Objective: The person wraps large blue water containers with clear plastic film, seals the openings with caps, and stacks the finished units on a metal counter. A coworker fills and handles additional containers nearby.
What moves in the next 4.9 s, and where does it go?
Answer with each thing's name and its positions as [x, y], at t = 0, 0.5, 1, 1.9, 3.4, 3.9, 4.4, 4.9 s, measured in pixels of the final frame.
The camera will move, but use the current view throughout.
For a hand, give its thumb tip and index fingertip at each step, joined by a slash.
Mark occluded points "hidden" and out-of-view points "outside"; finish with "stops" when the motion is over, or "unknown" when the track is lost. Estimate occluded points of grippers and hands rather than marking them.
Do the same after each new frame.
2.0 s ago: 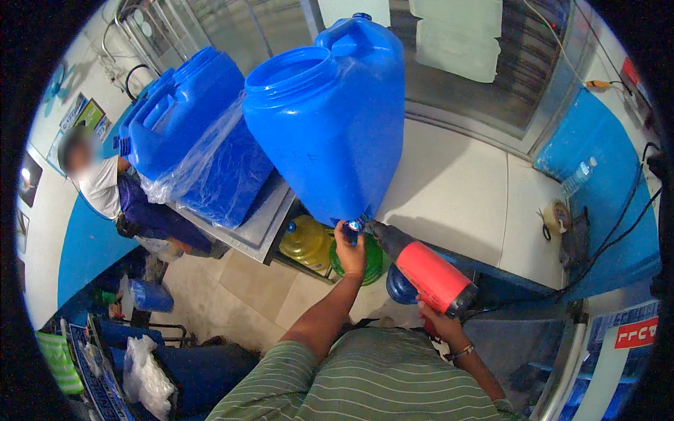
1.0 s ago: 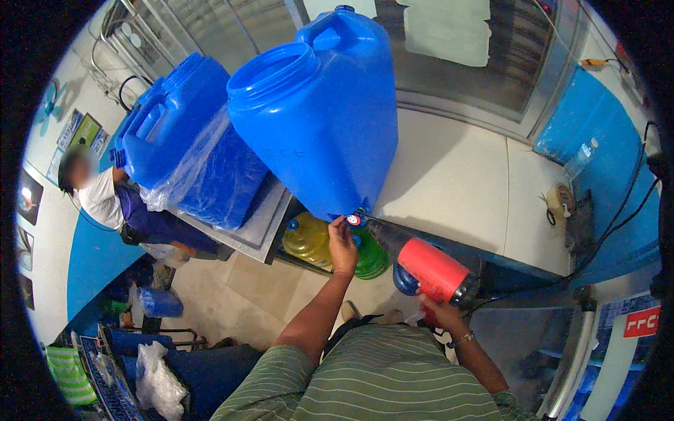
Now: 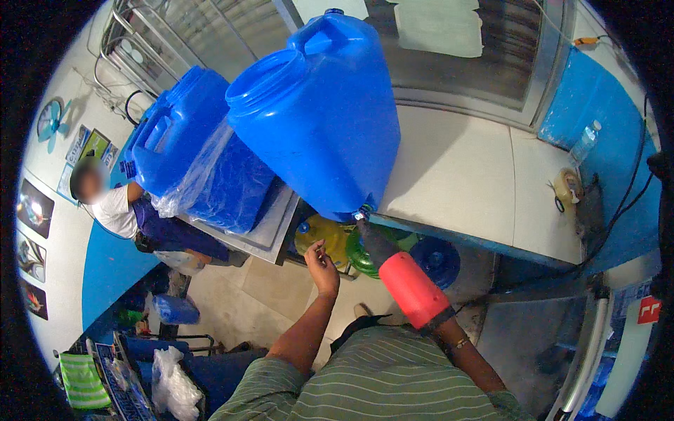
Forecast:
unwrapped blue water container: [320, 121] [320, 121] [320, 121] [320, 121] [320, 121] [331, 124] [345, 123] [333, 161]
red heat gun: [411, 286] [410, 293] [391, 299] [429, 283] [536, 179] [526, 180] stops
left hand: [324, 253]/[322, 242] [322, 262]/[322, 250] [338, 257]/[340, 249] [336, 217]/[340, 211] [353, 262]/[346, 250] [386, 213]/[368, 211] [389, 208]/[377, 206] [347, 263]/[356, 260]
right hand: [410, 310]/[410, 290] [410, 315]/[413, 297] [387, 319]/[399, 303] [419, 305]/[417, 298] [541, 210]/[549, 197] [383, 44]/[386, 35] [332, 18]/[341, 11] outside

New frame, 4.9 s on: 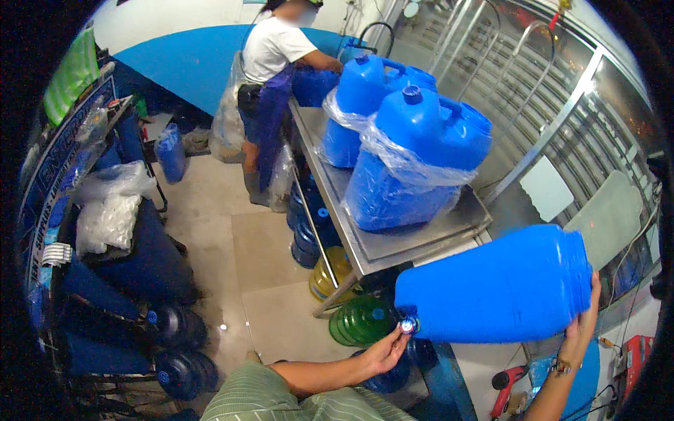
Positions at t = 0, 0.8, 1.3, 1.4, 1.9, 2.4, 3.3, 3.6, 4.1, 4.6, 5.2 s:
unwrapped blue water container: [497, 287] [324, 268] [219, 159] [224, 142] [287, 82] [338, 100] [325, 71] [339, 62] stops
dark blue valve handle: hidden hidden hidden hidden hidden hidden hidden hidden hidden [429, 139] [435, 154]
left hand: [397, 326]/[404, 330] [230, 308]/[241, 306] [186, 292]/[187, 288] [181, 291]/[182, 287] [195, 245]/[196, 242] [195, 208]/[196, 208] [205, 158]/[206, 154] [212, 171]/[214, 167] [267, 161]/[272, 157] [439, 152]/[443, 149] [438, 172]/[444, 154]
right hand: [596, 277]/[589, 266] [483, 302]/[507, 262] [242, 68]/[263, 59] [246, 58]/[261, 49] [305, 26]/[326, 28] [366, 53]/[362, 50] [296, 87]/[299, 68] [297, 87]/[304, 69] [515, 159]/[515, 159] [487, 227]/[480, 227] [408, 368]/[409, 377]

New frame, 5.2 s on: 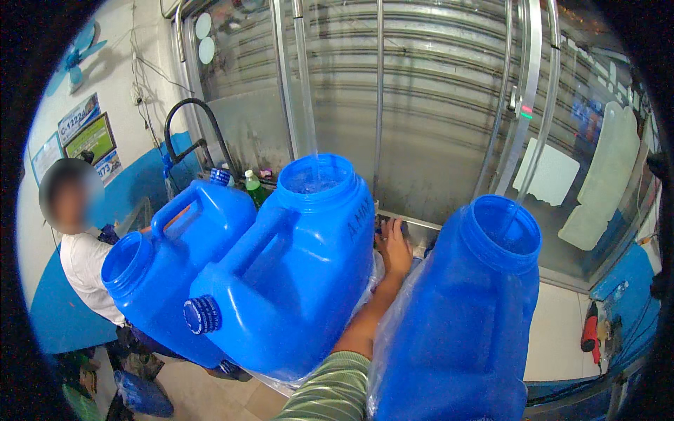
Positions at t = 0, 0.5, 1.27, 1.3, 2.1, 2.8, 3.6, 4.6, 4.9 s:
left hand: [407, 243]/[398, 217] [403, 247]/[398, 221] [392, 251]/[391, 233] [389, 252]/[387, 234] outside/[316, 419] [343, 417]/[337, 405] [343, 418]/[343, 408] outside/[334, 412] outside/[330, 412]
right hand: outside/[527, 418] [519, 419]/[519, 417] [521, 344]/[514, 341] [518, 329]/[512, 326] [463, 256]/[461, 252] [459, 246]/[457, 243] [460, 247]/[457, 245] [458, 242]/[456, 241] [457, 241]/[455, 240]

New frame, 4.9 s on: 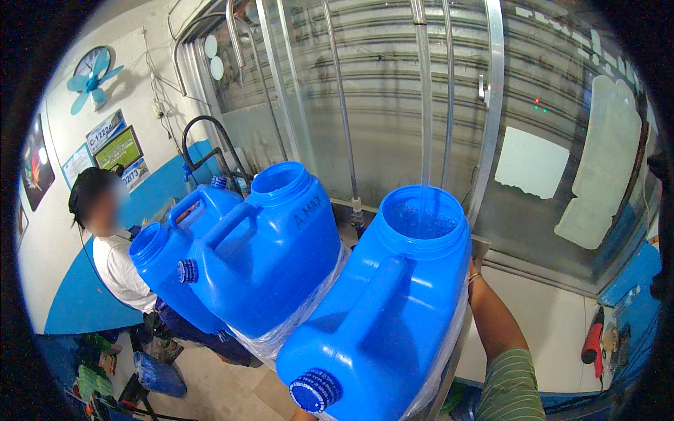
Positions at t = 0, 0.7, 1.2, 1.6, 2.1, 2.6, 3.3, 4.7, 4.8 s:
left hand: [314, 404]/[317, 395] [319, 401]/[320, 392] [319, 404]/[320, 393] [316, 402]/[319, 393] [320, 402]/[322, 392] [322, 400]/[324, 391] [335, 397]/[332, 385] [287, 402]/[286, 395] [293, 404]/[290, 394]
right hand: [440, 236]/[440, 235] [441, 237]/[441, 236] [439, 236]/[439, 236] [438, 236]/[438, 236] [442, 240]/[441, 240] [442, 242]/[441, 242] [444, 234]/[442, 235] [386, 420]/[411, 404] [458, 415]/[472, 392]

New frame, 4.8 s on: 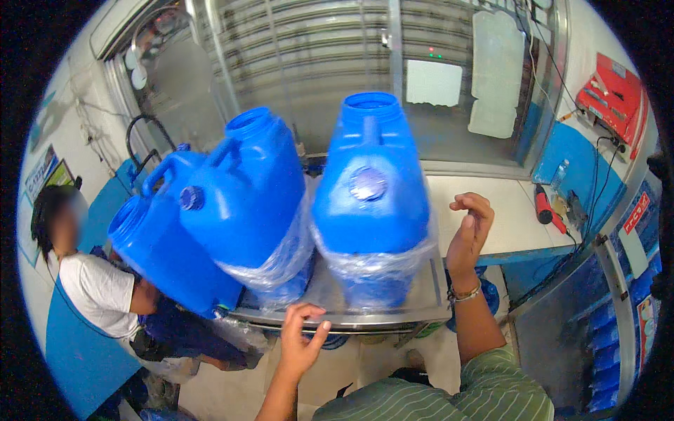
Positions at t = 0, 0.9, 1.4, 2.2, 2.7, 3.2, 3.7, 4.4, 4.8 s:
large blue screw cap: hidden hidden hidden hidden [433, 203] [449, 215] [455, 224] [459, 225] [475, 250]
translucent plastic inner lid: hidden hidden hidden hidden [432, 201] [451, 215] [464, 202] [477, 186] [456, 159]
left hand: [325, 321]/[318, 313] [335, 381]/[321, 385] [324, 405]/[311, 403] [391, 383]/[382, 385] [425, 231]/[425, 225] [444, 205]/[431, 198] [473, 227]/[442, 203] [477, 235]/[442, 206] [495, 261]/[447, 233]
right hand: [468, 216]/[465, 198] [367, 206]/[365, 202] [372, 212]/[368, 211] [370, 196]/[364, 194] [452, 215]/[448, 209] [462, 212]/[456, 212] [455, 221]/[445, 226] [487, 185]/[479, 188] [466, 149]/[463, 153]

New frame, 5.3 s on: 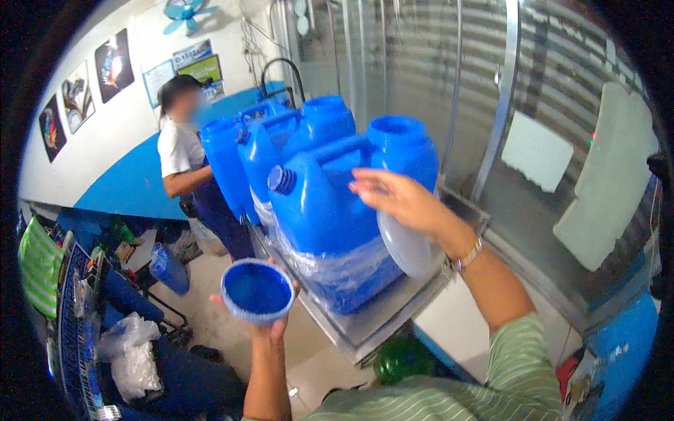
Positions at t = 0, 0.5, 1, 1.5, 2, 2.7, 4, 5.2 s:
film-wrapped blue water container: [348, 216] [352, 213] [362, 225] [394, 238] [378, 237] [383, 241] stops
large blue screw cap: [257, 290] [295, 281] [306, 315] [344, 353] [318, 351] [324, 353] [294, 330] hidden
translucent plastic inner lid: [404, 242] [355, 186] [391, 202] [451, 211] [398, 252] [469, 78] [417, 138] [424, 140]
left hand: [214, 300]/[252, 261] [294, 254]/[308, 250] [294, 284]/[309, 297] [319, 312]/[335, 310] [301, 310]/[317, 312] [307, 312]/[319, 308] [276, 296]/[285, 290] [391, 157]/[403, 143]
right hand: [362, 193]/[353, 184] [337, 140]/[323, 159] [359, 151]/[356, 173] [404, 159]/[415, 188] [386, 181]/[377, 204] [491, 86]/[485, 85] [432, 154]/[436, 153] [427, 167]/[415, 153]

